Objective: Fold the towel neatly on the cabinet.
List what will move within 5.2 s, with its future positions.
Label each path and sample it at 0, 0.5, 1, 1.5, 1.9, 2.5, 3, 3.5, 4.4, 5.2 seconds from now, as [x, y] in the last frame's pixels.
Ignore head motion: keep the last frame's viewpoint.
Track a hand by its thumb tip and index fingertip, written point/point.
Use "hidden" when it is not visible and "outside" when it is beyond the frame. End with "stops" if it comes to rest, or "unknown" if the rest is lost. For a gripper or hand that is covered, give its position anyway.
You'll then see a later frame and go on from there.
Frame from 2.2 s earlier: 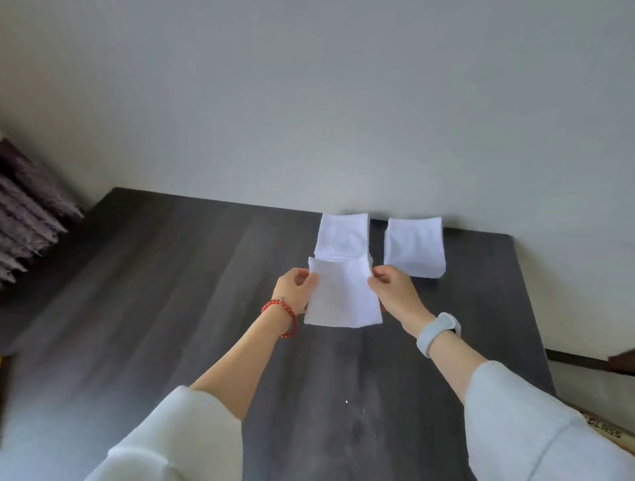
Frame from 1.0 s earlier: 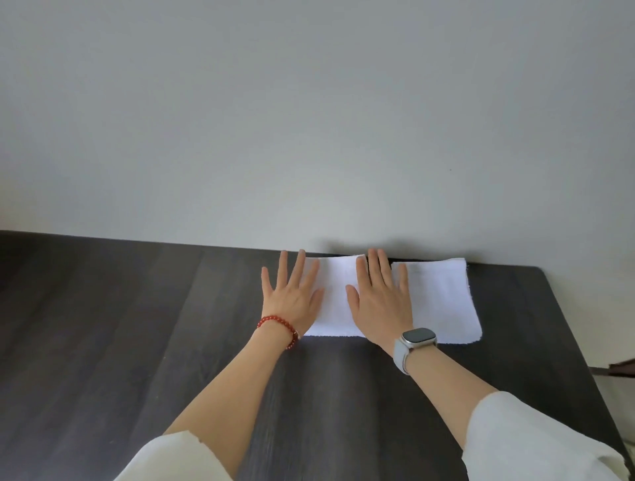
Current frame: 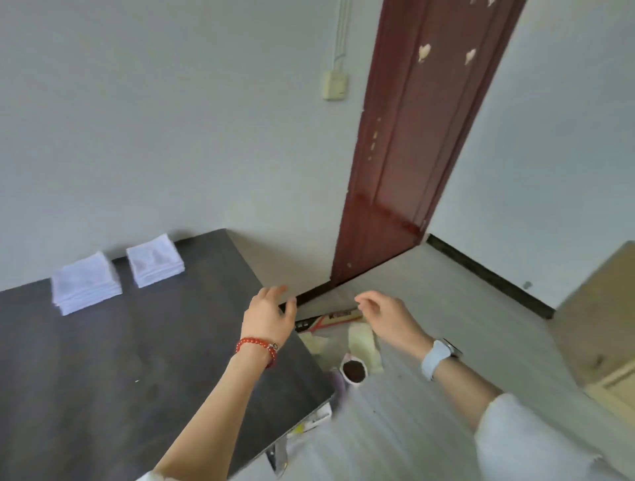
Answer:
left hand: [290, 294]/[285, 282] outside outside outside outside outside outside outside outside outside
right hand: [363, 303]/[353, 301] outside outside outside outside outside outside outside outside outside

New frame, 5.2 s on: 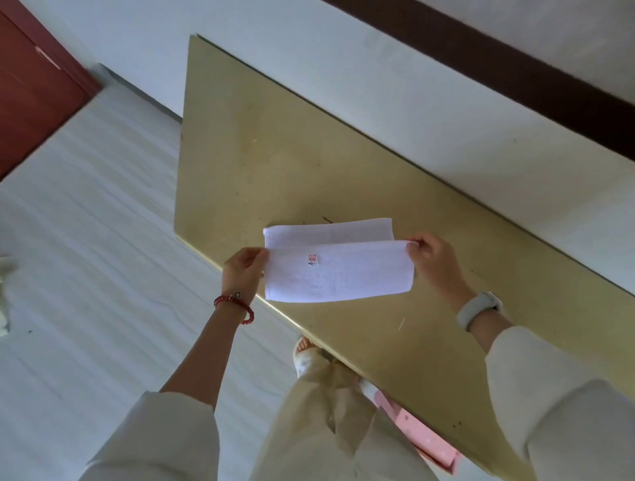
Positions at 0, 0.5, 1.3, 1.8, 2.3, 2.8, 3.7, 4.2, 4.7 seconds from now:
white towel with small label: [337, 263] [332, 258] [330, 256] [333, 258] [314, 260] [310, 257] [329, 257] [326, 251] [326, 250]
left hand: [264, 253]/[268, 254] [263, 229]/[266, 232] [308, 252]/[305, 234] [311, 254]/[304, 235] [286, 263]/[283, 254] [323, 336]/[315, 321] [291, 250]/[302, 244] [284, 223]/[291, 218] [287, 217]/[282, 209]
right hand: [411, 245]/[405, 242] [396, 219]/[389, 218] [345, 252]/[338, 234] [354, 245]/[348, 227] [379, 296]/[368, 287] [386, 298]/[375, 300] [359, 240]/[350, 240] [347, 216]/[343, 214] [345, 213]/[345, 204]

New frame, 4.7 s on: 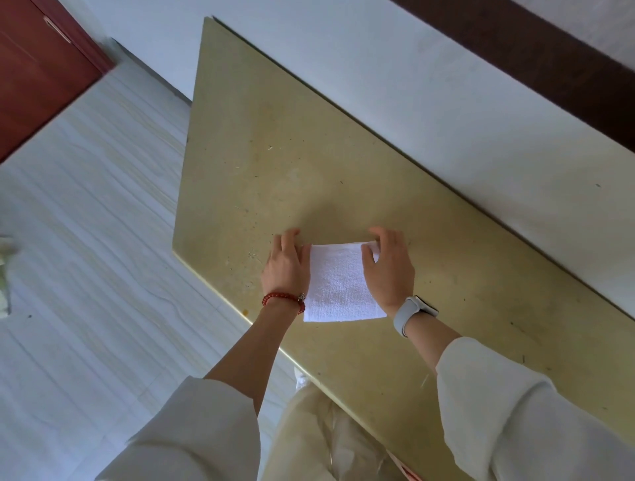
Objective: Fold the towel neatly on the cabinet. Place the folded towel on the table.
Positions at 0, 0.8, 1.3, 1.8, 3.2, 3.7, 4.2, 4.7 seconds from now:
white towel with small label: [342, 282] [340, 282] [342, 278] [343, 284] outside outside hidden outside
left hand: [302, 242]/[296, 231] [326, 283]/[306, 257] [324, 281]/[303, 259] [312, 270]/[309, 241] outside unknown
right hand: [369, 243]/[370, 231] [358, 268]/[355, 247] [371, 264]/[376, 261] [386, 273]/[372, 270] outside unknown

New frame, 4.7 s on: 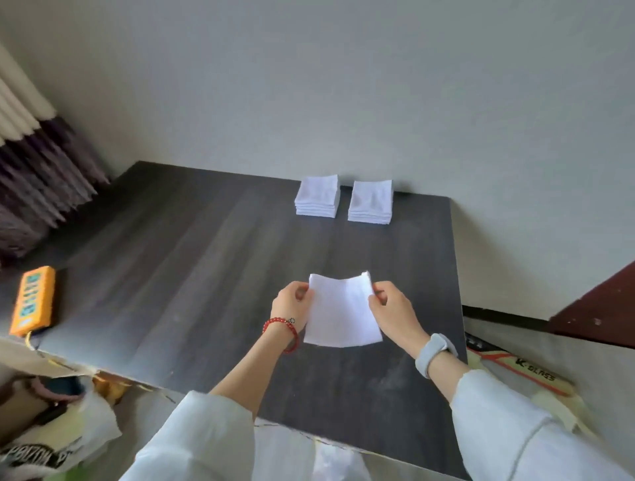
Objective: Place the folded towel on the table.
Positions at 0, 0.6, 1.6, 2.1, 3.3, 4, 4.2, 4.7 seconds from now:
white towel with small label: [341, 310] [368, 190] [370, 204] [369, 196] [361, 199] [364, 196] stops
stack of white folded towels: [371, 202] [371, 202] [371, 202] [367, 195] [359, 201] [361, 197] [360, 192] [360, 191]
left hand: [309, 290]/[312, 288] [348, 175]/[349, 179] [366, 199]/[358, 191] [343, 193]/[341, 183] [312, 229]/[320, 200] [311, 218]/[326, 190] [329, 201]/[331, 186] [340, 184]/[341, 173]
right hand: [372, 295]/[368, 289] [390, 182]/[388, 180] [379, 200]/[386, 196] [386, 187]/[395, 175] [360, 228]/[362, 201] [360, 221]/[360, 196] [347, 208]/[355, 194] [347, 189]/[352, 187]

